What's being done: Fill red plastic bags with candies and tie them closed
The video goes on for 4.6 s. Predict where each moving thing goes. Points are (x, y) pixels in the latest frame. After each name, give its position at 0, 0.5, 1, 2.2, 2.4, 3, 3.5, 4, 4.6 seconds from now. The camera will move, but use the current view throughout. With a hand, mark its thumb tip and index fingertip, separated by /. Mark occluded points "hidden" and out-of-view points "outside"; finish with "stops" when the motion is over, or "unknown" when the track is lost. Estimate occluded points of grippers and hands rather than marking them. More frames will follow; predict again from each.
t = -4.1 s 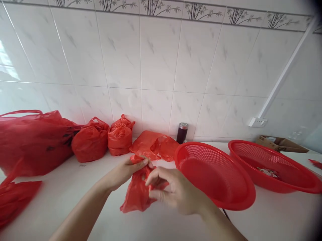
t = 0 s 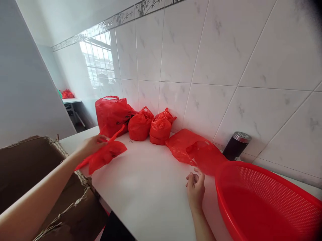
small red plastic bag of candies: (105, 154) (114, 152) stops
red plastic bag: (205, 155) (205, 155) (205, 155) hidden hidden (190, 213) (179, 206) (182, 196) (187, 214)
red plastic colander basket: outside outside hidden (294, 213) (293, 214) (296, 215) stops
handful of wrapped candies: hidden hidden hidden (277, 208) (284, 213) (291, 222) stops
left hand: (110, 141)/(108, 140) (164, 164)/(166, 164) (202, 203)/(201, 203) unknown
right hand: (192, 173)/(194, 171) (206, 212)/(205, 202) unknown

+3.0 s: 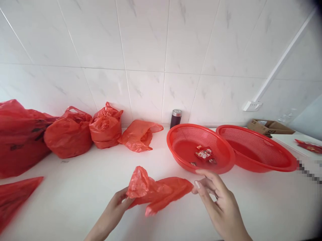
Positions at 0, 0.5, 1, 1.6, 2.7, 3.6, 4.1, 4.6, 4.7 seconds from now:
red plastic bag: (157, 191) (148, 192) (149, 182) (156, 192) (156, 194) (155, 194) (157, 218) (159, 226) (160, 228)
handful of wrapped candies: (204, 154) (204, 154) (204, 154) (204, 154) (204, 154) (204, 154) (200, 159) (197, 163) (198, 157)
left hand: (138, 190)/(143, 192) (122, 198)/(132, 195) (107, 198)/(107, 188) (132, 205)/(140, 200) (135, 201)/(138, 199) (117, 210)/(120, 176) (121, 212)/(127, 189) unknown
right hand: (198, 186)/(196, 174) (165, 206)/(161, 195) (170, 184)/(165, 177) (183, 184)/(173, 181) (166, 213)/(157, 190) (179, 214)/(165, 174) (186, 163)/(183, 156) (200, 174)/(196, 161) (199, 166)/(197, 156)

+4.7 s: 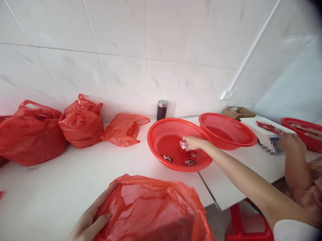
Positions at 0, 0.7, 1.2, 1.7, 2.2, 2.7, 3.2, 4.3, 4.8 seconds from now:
red plastic bag: (153, 212) (151, 196) (152, 201) (153, 199) (153, 199) (153, 199) (153, 200) hidden (135, 214)
red plastic colander basket: (180, 145) (180, 145) (180, 145) (180, 145) (180, 145) (180, 145) (180, 145) (180, 152) (184, 145)
handful of wrapped candies: (184, 144) (148, 187) (151, 188) stops
few dark red wrapped candies: (190, 162) (190, 162) (190, 162) (190, 162) (185, 159) (185, 153) (172, 156) (130, 199) (130, 199)
left hand: (111, 208)/(114, 186) (125, 206)/(123, 178) (121, 207)/(115, 181) (119, 207)/(108, 180) (117, 209)/(105, 182) unknown
right hand: (186, 152)/(183, 143) (160, 191)/(151, 180) (188, 165)/(184, 152) (183, 155)/(183, 153) (183, 158)/(178, 154) (184, 160)/(177, 153) (177, 160)/(169, 157) (185, 191)/(167, 176) (181, 207)/(170, 185)

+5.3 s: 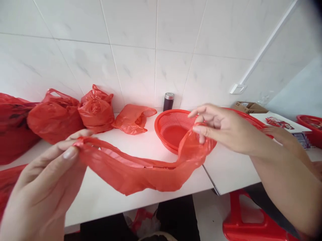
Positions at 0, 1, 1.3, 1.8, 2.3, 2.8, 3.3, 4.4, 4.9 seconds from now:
red plastic bag: (143, 171) (125, 164) (124, 163) (126, 166) (143, 171) (126, 162) (130, 160) (132, 156) (137, 157)
right hand: (198, 123)/(194, 114) (139, 128)/(136, 126) (139, 131)/(140, 134) (132, 154)/(133, 150) (134, 147)/(134, 151) (141, 137)/(142, 142) (138, 143)/(142, 145) (149, 139)/(148, 140) (147, 138)/(149, 141)

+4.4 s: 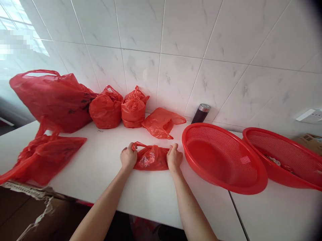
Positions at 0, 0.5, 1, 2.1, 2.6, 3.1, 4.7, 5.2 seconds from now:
red plastic bag: (152, 158) (157, 163) (110, 157) (73, 156) stops
thin red plastic bag: (161, 123) (161, 123) (161, 123) (166, 122) (176, 126) (170, 135) (166, 128) (135, 149)
left hand: (133, 149)/(137, 149) (157, 150)/(158, 146) (109, 147)/(108, 144) (156, 123)/(155, 125) (162, 123)/(161, 115) unknown

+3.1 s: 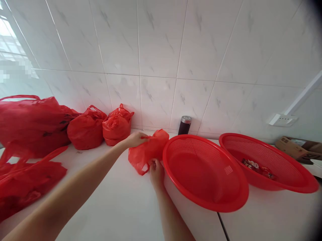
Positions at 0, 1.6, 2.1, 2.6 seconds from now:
thin red plastic bag: (147, 151) (141, 145) (108, 171) (92, 163)
right hand: (153, 162)/(151, 162) (153, 160)/(153, 159) (161, 157)/(155, 159) (163, 156)/(159, 154)

